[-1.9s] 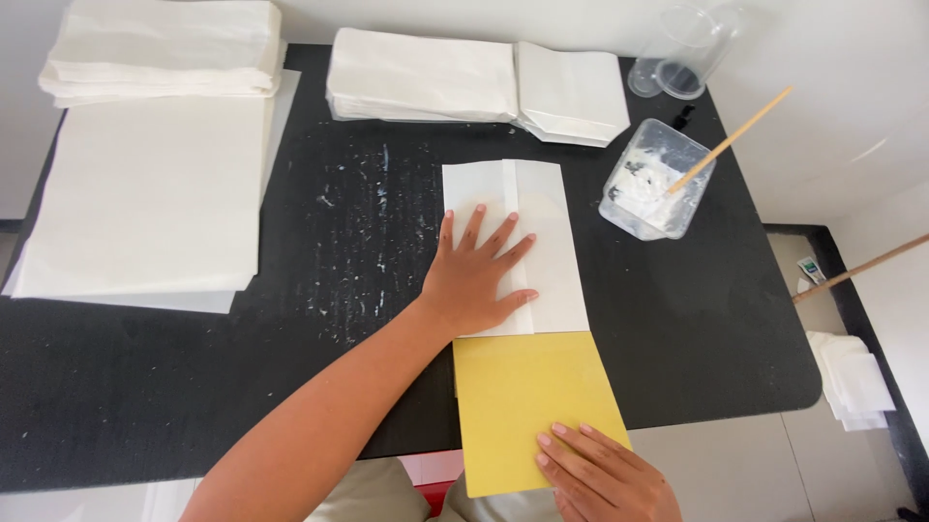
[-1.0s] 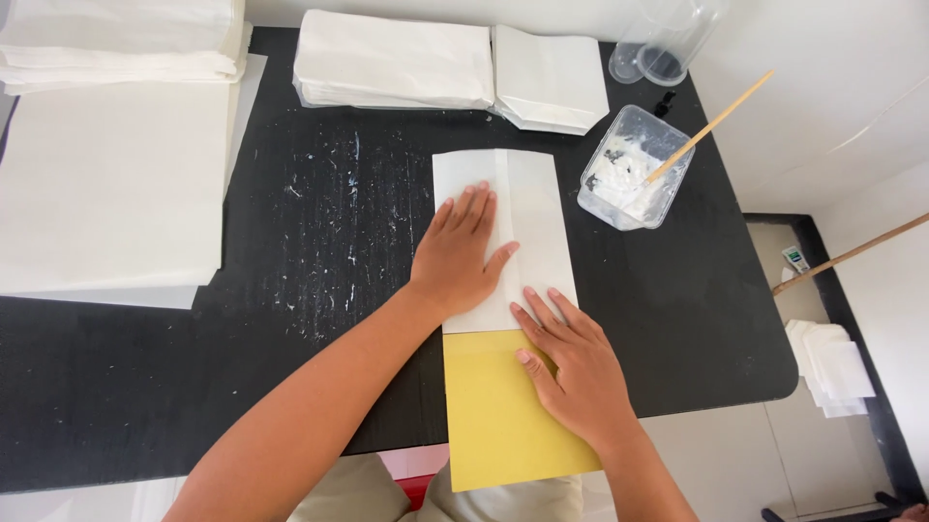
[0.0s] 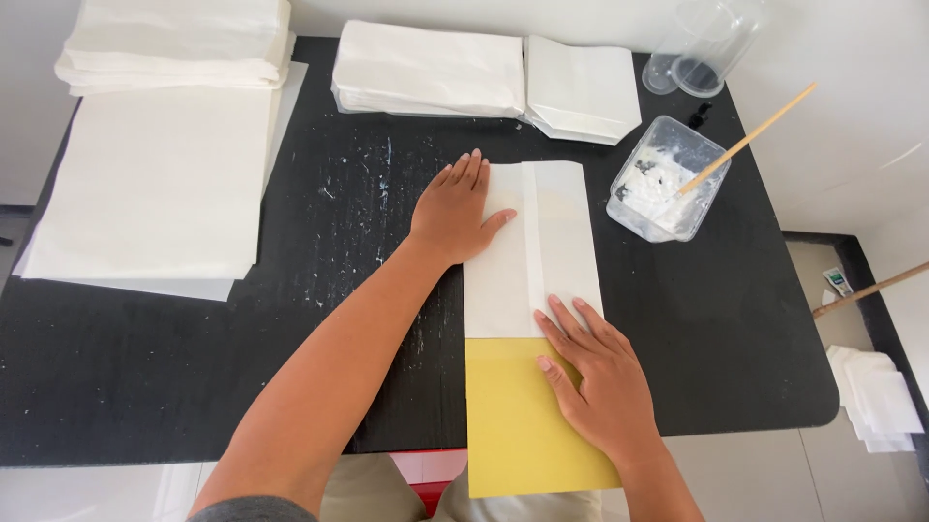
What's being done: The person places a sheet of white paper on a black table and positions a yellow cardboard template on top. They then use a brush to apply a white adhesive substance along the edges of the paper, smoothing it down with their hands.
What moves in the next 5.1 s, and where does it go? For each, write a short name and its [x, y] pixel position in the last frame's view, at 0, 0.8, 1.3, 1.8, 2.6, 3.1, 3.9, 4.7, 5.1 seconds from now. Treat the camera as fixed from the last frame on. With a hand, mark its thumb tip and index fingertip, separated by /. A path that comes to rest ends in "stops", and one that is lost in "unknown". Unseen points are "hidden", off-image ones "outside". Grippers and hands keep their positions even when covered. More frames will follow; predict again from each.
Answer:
folded white paper sheet: [528, 251] [530, 249] [525, 245] [517, 246] [493, 244] stops
long wooden glue brush: [743, 142] [743, 142] [743, 142] [743, 142] [743, 142] [740, 143] [857, 110] [828, 123] [848, 121]
left hand: [510, 209]/[484, 161] [521, 218]/[477, 161] [537, 306]/[518, 234] [476, 271]/[488, 247] [545, 313]/[547, 277] [551, 319]/[552, 274] [550, 318]/[556, 271] [552, 318]/[559, 274] [550, 317]/[542, 257]
right hand: [543, 358]/[535, 313] [541, 358]/[535, 312] [542, 358]/[549, 302] [542, 358]/[544, 303] [550, 340]/[544, 299] [720, 143]/[725, 170] [778, 134]/[779, 136] [771, 135]/[779, 149] [786, 131]/[794, 147]

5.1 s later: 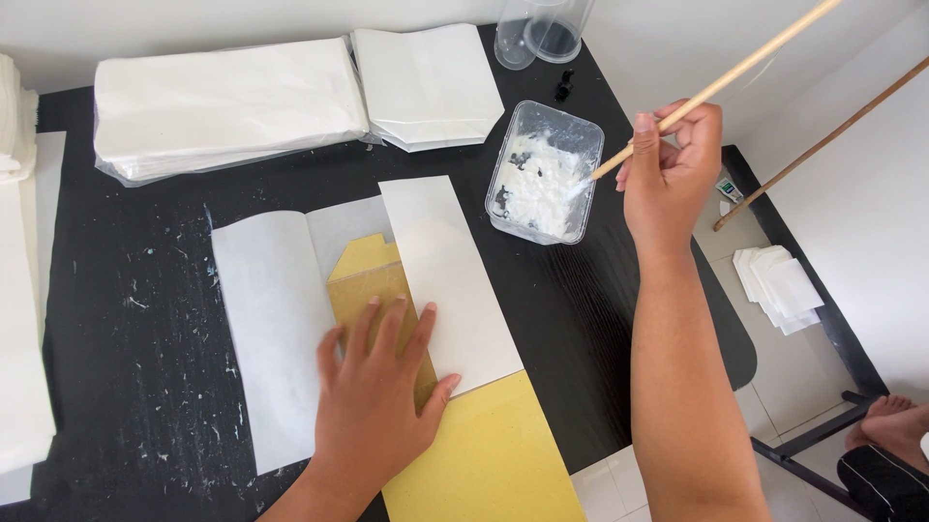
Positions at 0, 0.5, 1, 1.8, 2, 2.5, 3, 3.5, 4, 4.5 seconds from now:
folded white paper sheet: [369, 310] [369, 308] [366, 305] [362, 303] [355, 302] [342, 289] [325, 292] stops
yellow cardboard template: [444, 412] [440, 412] [437, 411] [440, 406] [439, 406] [424, 408] [404, 435] stops
long wooden glue brush: [704, 94] [702, 95] [727, 94] [679, 138] [613, 141] [323, 250] [312, 301] [309, 306] [305, 314] [295, 332]
left hand: [454, 376]/[427, 310] [454, 373]/[431, 304] [442, 372]/[426, 304] [446, 375]/[421, 302] [444, 371]/[420, 300] [422, 365]/[407, 303] [397, 372]/[383, 317] [395, 373]/[381, 324] [397, 370]/[382, 314] [402, 356]/[395, 313]
right hand: [646, 112]/[658, 126] [643, 115]/[653, 127] [661, 111]/[672, 121] [658, 139]/[667, 117] [622, 133]/[630, 113] [301, 279]/[300, 244] [294, 330]/[303, 306] [291, 334]/[300, 310] [287, 342]/[291, 316] [287, 363]/[285, 333]

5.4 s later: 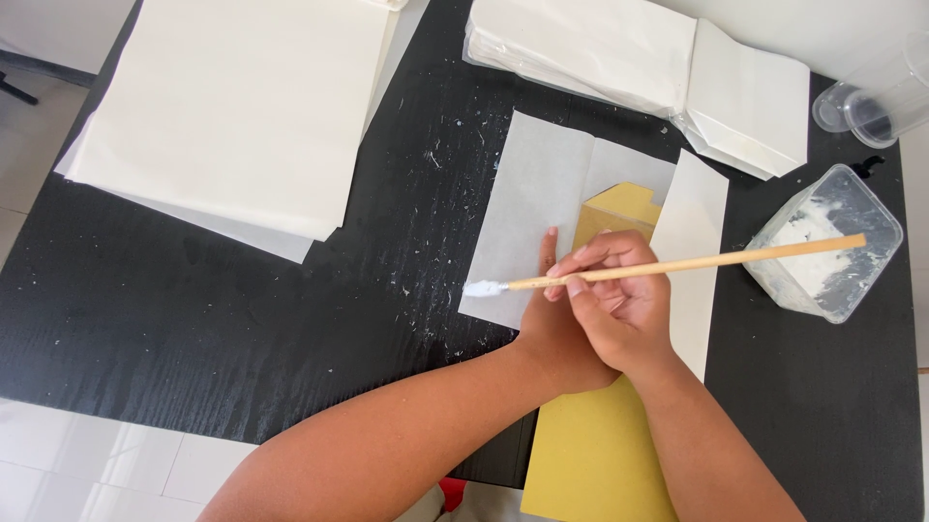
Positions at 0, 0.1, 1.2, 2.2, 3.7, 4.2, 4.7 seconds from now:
long wooden glue brush: [663, 267] [656, 273] [655, 228] [665, 235] [679, 244] [655, 208] [670, 203]
left hand: [640, 281]/[646, 258] [633, 278]/[638, 257] [635, 345]/[622, 288] [630, 341]/[620, 288] [640, 349]/[634, 286] [646, 347]/[627, 284] [642, 346]/[625, 284]
right hand: [569, 281]/[580, 257] [570, 282]/[581, 260] [576, 242]/[588, 241] [585, 245]/[599, 245] [596, 244]/[612, 228] [586, 219]/[597, 218] [592, 209]/[603, 209]

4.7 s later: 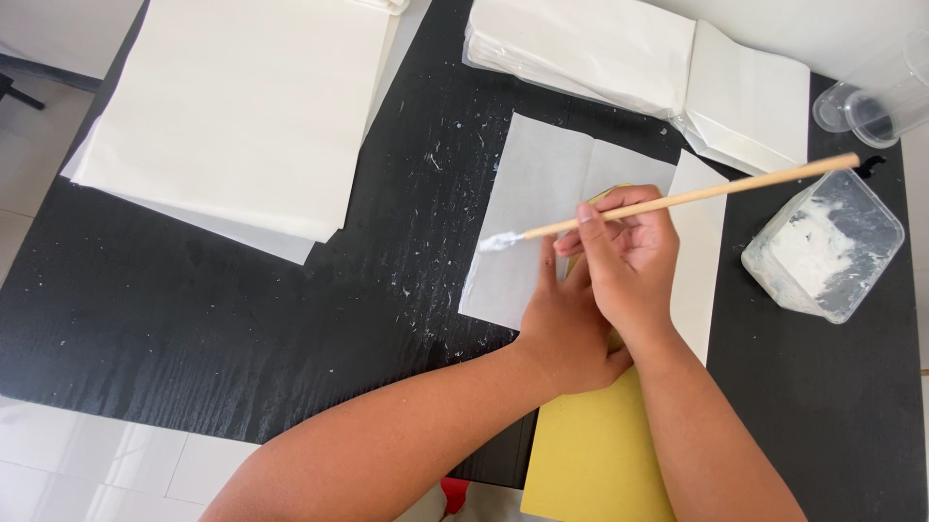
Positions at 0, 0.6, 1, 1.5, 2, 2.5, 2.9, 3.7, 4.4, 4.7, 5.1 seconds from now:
long wooden glue brush: [668, 202] [659, 207] [664, 219] [660, 211] [664, 217] [659, 213] [675, 228] [665, 238] [666, 247] [678, 237] [634, 76]
left hand: [640, 344]/[624, 283] [637, 346]/[622, 287] [638, 348]/[629, 287] [637, 348]/[630, 283] [637, 349]/[632, 286] [638, 348]/[632, 282] [636, 348]/[632, 283] [636, 350]/[628, 279] [640, 353]/[621, 289] [640, 349]/[623, 287] [644, 346]/[644, 284]
right hand: [590, 208]/[601, 208] [582, 215]/[597, 214] [593, 217]/[611, 207] [591, 219]/[607, 202] [598, 226]/[614, 206] [590, 223]/[606, 207] [597, 220]/[618, 203] [580, 236]/[598, 214] [577, 243]/[591, 220] [601, 240]/[612, 218] [589, 110]/[601, 84]

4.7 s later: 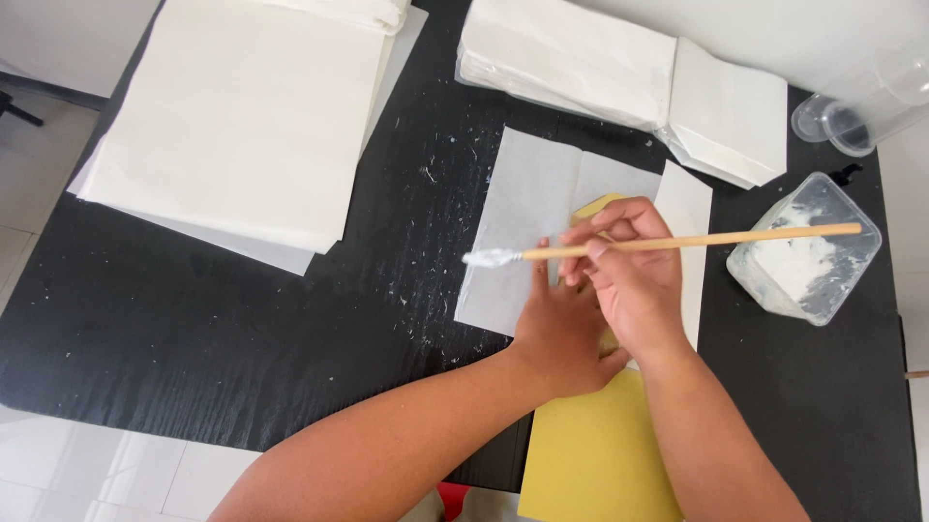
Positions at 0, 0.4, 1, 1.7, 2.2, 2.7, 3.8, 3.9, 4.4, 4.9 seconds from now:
long wooden glue brush: [662, 244] [616, 93] [586, 90] [606, 104] [577, 102] [580, 97] [618, 110] [614, 112] [597, 101] [651, 88]
left hand: [631, 352]/[614, 293] [634, 349]/[634, 289] [634, 345]/[641, 273] stops
right hand: [590, 247]/[600, 226] [575, 126]/[586, 101] [530, 124]/[551, 138] [548, 131]/[557, 131] [523, 141]/[538, 139] [516, 144]/[537, 143] [535, 166]/[543, 149] [533, 167]/[540, 149] [528, 145]/[548, 148] [549, 128]/[569, 130]

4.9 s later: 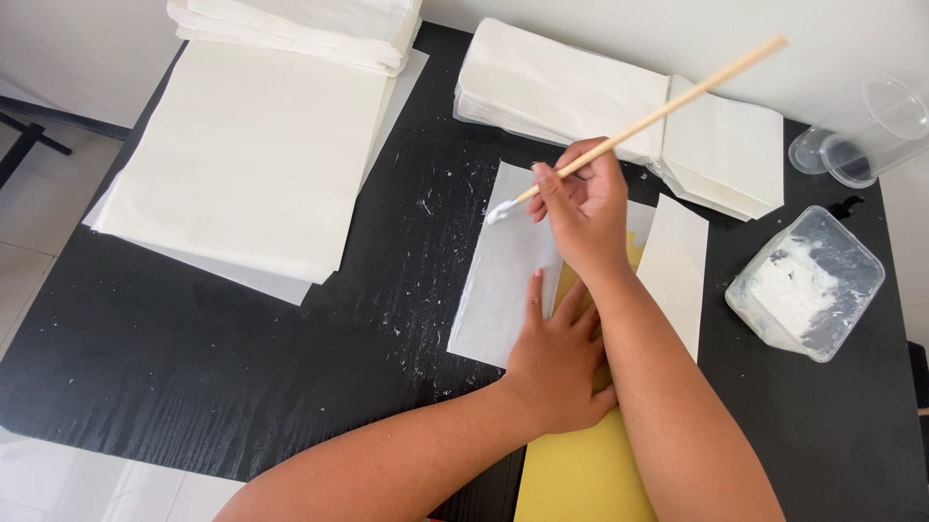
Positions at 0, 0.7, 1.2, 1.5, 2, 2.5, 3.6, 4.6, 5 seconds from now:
long wooden glue brush: [636, 129] [664, 252] [643, 271] [644, 272] [637, 268] [637, 268] [639, 271] [636, 206] [627, 203]
left hand: [626, 381]/[631, 305] [626, 384]/[623, 322] [623, 384]/[614, 322] [622, 386]/[616, 322] [624, 384]/[617, 321] [624, 383]/[619, 321] [626, 383]/[617, 321] [625, 383]/[625, 322] [631, 383]/[635, 311]
right hand: [538, 166]/[558, 168] [571, 256]/[581, 255] [550, 266]/[558, 266] [557, 266]/[565, 268] [551, 265]/[569, 264] [556, 269]/[571, 271] [559, 265]/[574, 268] [558, 215]/[573, 216] [554, 211]/[570, 220]

